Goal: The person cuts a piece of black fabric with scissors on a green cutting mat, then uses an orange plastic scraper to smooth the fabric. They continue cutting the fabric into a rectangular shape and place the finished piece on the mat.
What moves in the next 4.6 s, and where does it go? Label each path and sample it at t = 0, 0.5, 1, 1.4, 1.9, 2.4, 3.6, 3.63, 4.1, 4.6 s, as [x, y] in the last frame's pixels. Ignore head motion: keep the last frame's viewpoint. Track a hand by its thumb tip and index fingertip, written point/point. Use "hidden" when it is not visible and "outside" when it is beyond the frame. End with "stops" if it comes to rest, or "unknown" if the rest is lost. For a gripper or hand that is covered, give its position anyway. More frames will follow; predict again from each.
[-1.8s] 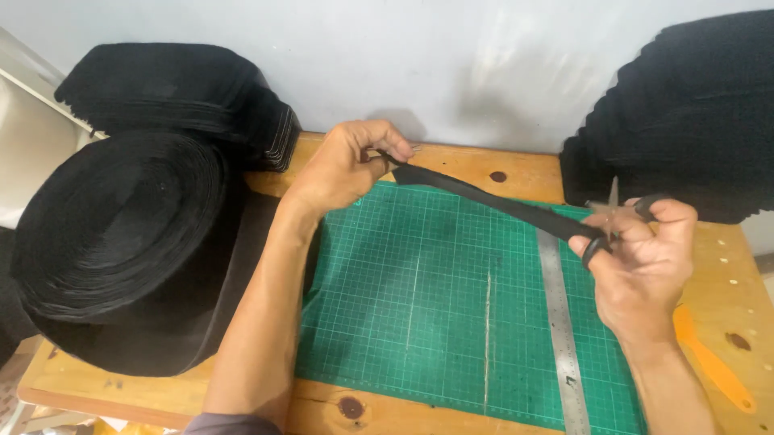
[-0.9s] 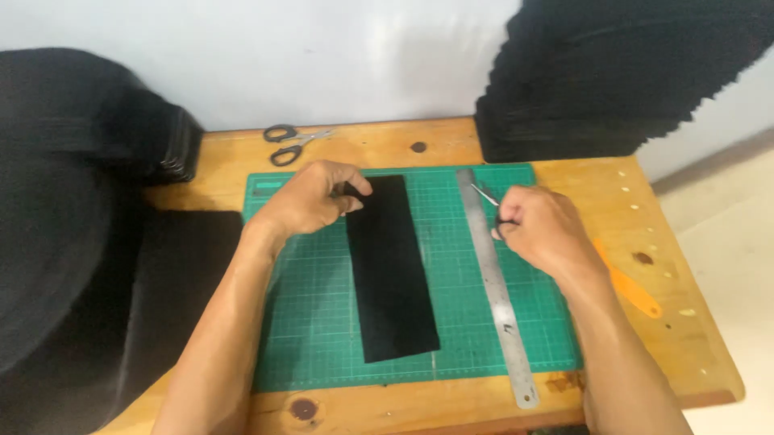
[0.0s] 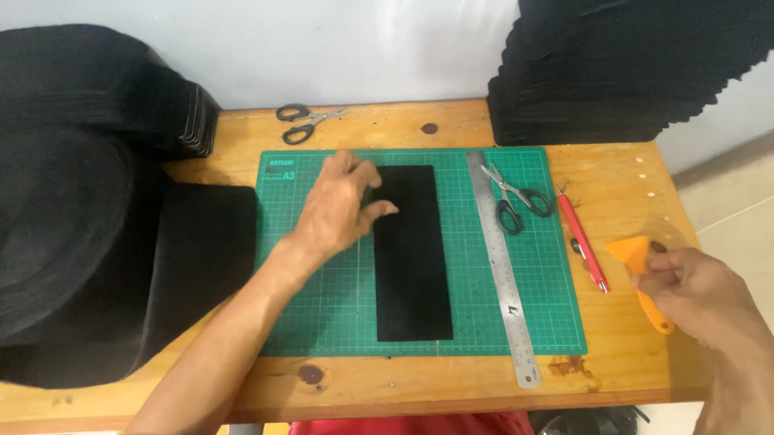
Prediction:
black rectangular fabric piece: [410, 254] [410, 252] [406, 249] [406, 249] [406, 249] [406, 249] [406, 249] [406, 249] [409, 254] [396, 219]
orange plastic scraper: [637, 268] [533, 223] [415, 215] [412, 154] [420, 180] [406, 243] [361, 152] [364, 149] [475, 253] [482, 286]
left hand: [392, 213]/[377, 189] [389, 320]/[397, 282] [389, 317]/[397, 282] [388, 314]/[395, 279] [387, 316]/[394, 283] [388, 317]/[390, 283] [385, 326]/[382, 292] [384, 326]/[381, 292] [396, 236]/[401, 209] [376, 223]/[332, 195]
right hand: [638, 283]/[651, 271] [544, 254]/[534, 211] [428, 238]/[426, 210] [438, 170]/[424, 162] [440, 202]/[428, 180] [425, 273]/[413, 241] [390, 164]/[385, 156] [392, 158]/[386, 148] [487, 275]/[489, 247] [486, 310]/[487, 280]

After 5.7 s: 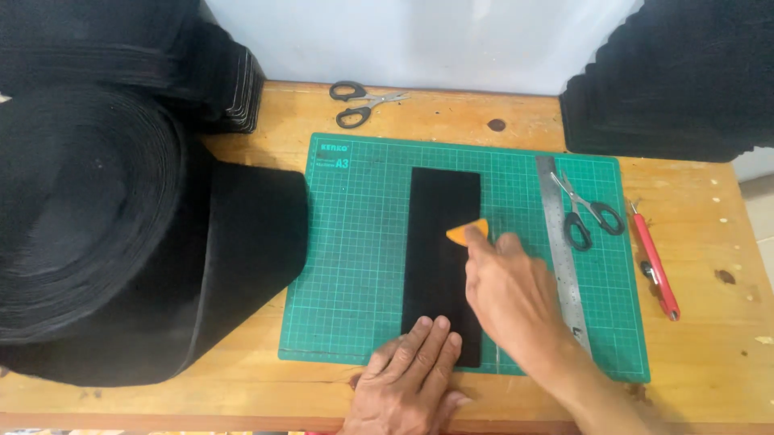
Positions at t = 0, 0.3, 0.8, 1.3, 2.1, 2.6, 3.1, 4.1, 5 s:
orange plastic scraper: [472, 236] [455, 224] [430, 183] [421, 210] [413, 223] [417, 177] [439, 165] [469, 178] [731, 278]
left hand: [471, 393]/[455, 336] [472, 416]/[452, 335] [468, 410]/[452, 337] [463, 415]/[448, 348] [424, 388]/[432, 360] [423, 378]/[432, 360] [421, 369]/[432, 360] [420, 372]/[434, 361] [460, 246]/[408, 204]
right hand: [471, 261]/[468, 230] [475, 246]/[458, 229] [464, 196]/[453, 189] [442, 230]/[429, 207] [439, 240]/[429, 221] [449, 197]/[440, 185] [467, 185]/[462, 181] [485, 194]/[473, 183] [685, 260]/[690, 258]

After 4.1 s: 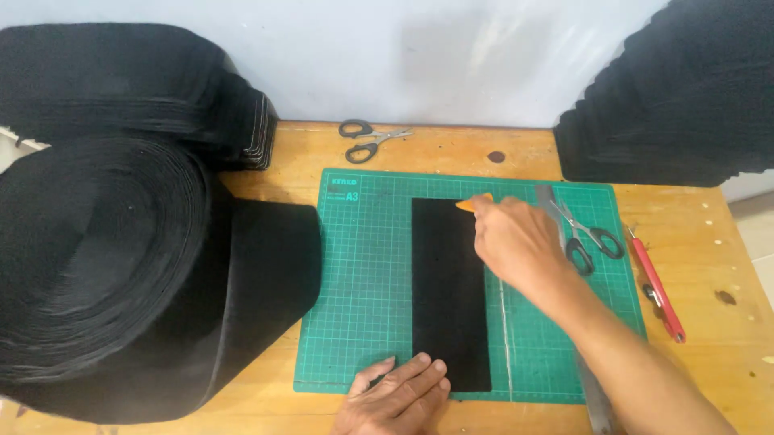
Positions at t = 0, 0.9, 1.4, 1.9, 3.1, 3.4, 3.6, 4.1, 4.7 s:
black rectangular fabric piece: [449, 290] [442, 288] [443, 265] [447, 264] [465, 262] [466, 239] [435, 200] [430, 190] [439, 198]
black-handled scissors: [578, 232] [578, 232] [579, 223] [568, 190] [564, 216] [573, 211] [547, 233] [529, 257] [528, 256]
orange plastic scraper: [475, 205] [726, 294] [728, 320] stops
left hand: [434, 395]/[448, 384] [467, 269]/[416, 229] [489, 254]/[449, 212] [493, 248]/[459, 210] [518, 288]/[488, 248] [492, 248]/[489, 231] [476, 211]/[465, 176] [472, 197]/[475, 178] [469, 215]/[473, 193]
right hand: [489, 218]/[477, 208] [685, 278]/[690, 276] [573, 246]/[601, 237] [562, 221]/[591, 198] [521, 240]/[562, 205] [537, 232]/[545, 218] [534, 253]/[522, 260] [517, 280]/[514, 288] [510, 276]/[513, 292]

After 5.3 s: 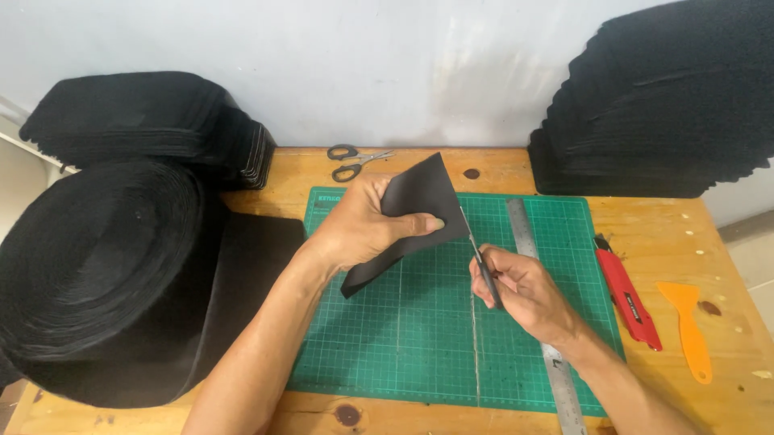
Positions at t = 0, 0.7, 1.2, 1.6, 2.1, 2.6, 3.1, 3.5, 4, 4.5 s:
black rectangular fabric piece: [409, 215] [415, 224] [420, 232] [428, 244] [432, 250] [437, 243] [449, 273] [443, 198] [435, 197] [371, 133]
black-handled scissors: [480, 259] [484, 260] [488, 259] [490, 251] [493, 255] [519, 228] [572, 204] [534, 221] [518, 234] [487, 255]
left hand: [434, 227]/[434, 210] [444, 238]/[446, 217] [453, 250]/[454, 225] [463, 267]/[462, 245] [465, 274]/[466, 251] [471, 262]/[468, 242] [458, 283]/[454, 274] [451, 201]/[448, 199] [458, 220]/[451, 195] [407, 175]/[387, 149]
right hand: [471, 283]/[479, 299] [476, 285]/[485, 297] [477, 283]/[487, 295] [474, 277]/[487, 292] [481, 279]/[491, 288] [506, 254]/[496, 260] [530, 225]/[565, 210] [517, 239]/[510, 237] [491, 261]/[515, 239] [482, 278]/[476, 288]

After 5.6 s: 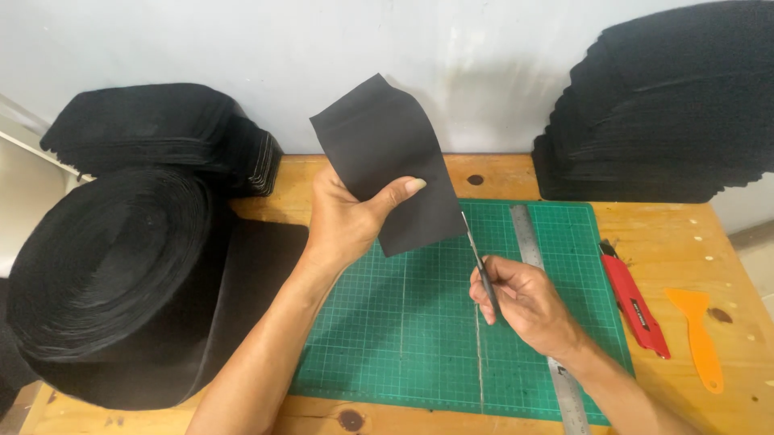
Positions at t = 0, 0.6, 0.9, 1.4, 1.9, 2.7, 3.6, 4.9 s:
black rectangular fabric piece: [394, 160] [408, 171] [407, 172] [406, 172] [417, 180] [430, 191] [436, 196] [449, 212]
black-handled scissors: [480, 266] [485, 266] [486, 262] [486, 266] [492, 261] [496, 261] [494, 257] [507, 253]
left hand: [418, 182]/[400, 168] [426, 187]/[410, 164] [427, 191]/[412, 160] [428, 190]/[413, 163] [437, 200]/[425, 171] [455, 214]/[443, 181] [460, 218]/[445, 184] [464, 220]/[451, 198]
right hand: [476, 285]/[479, 303] [483, 291]/[485, 304] [476, 285]/[483, 300] [479, 294]/[480, 305] [484, 286]/[483, 300] [485, 285]/[486, 296] [484, 279]/[491, 298] [484, 286]/[497, 267]

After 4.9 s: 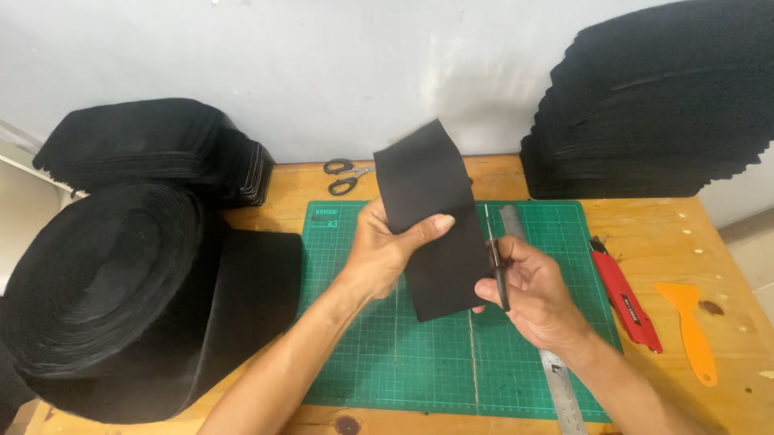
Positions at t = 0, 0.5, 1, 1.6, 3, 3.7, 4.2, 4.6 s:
black rectangular fabric piece: [435, 215] [405, 191] [422, 204] [428, 211] [447, 234] [437, 246] [440, 249] [452, 269]
left hand: [450, 223]/[437, 201] [420, 193]/[407, 182] [434, 203]/[422, 191] [445, 217]/[432, 201] [452, 218]/[441, 203] [433, 202]/[426, 193] [439, 204]/[433, 195] [454, 222]/[447, 212]
right hand: [473, 288]/[486, 268] [474, 287]/[477, 291] [475, 277]/[483, 294] [476, 276]/[478, 288] [474, 279]/[493, 272] [482, 273]/[472, 281] [485, 270]/[484, 285] [479, 263]/[482, 282]

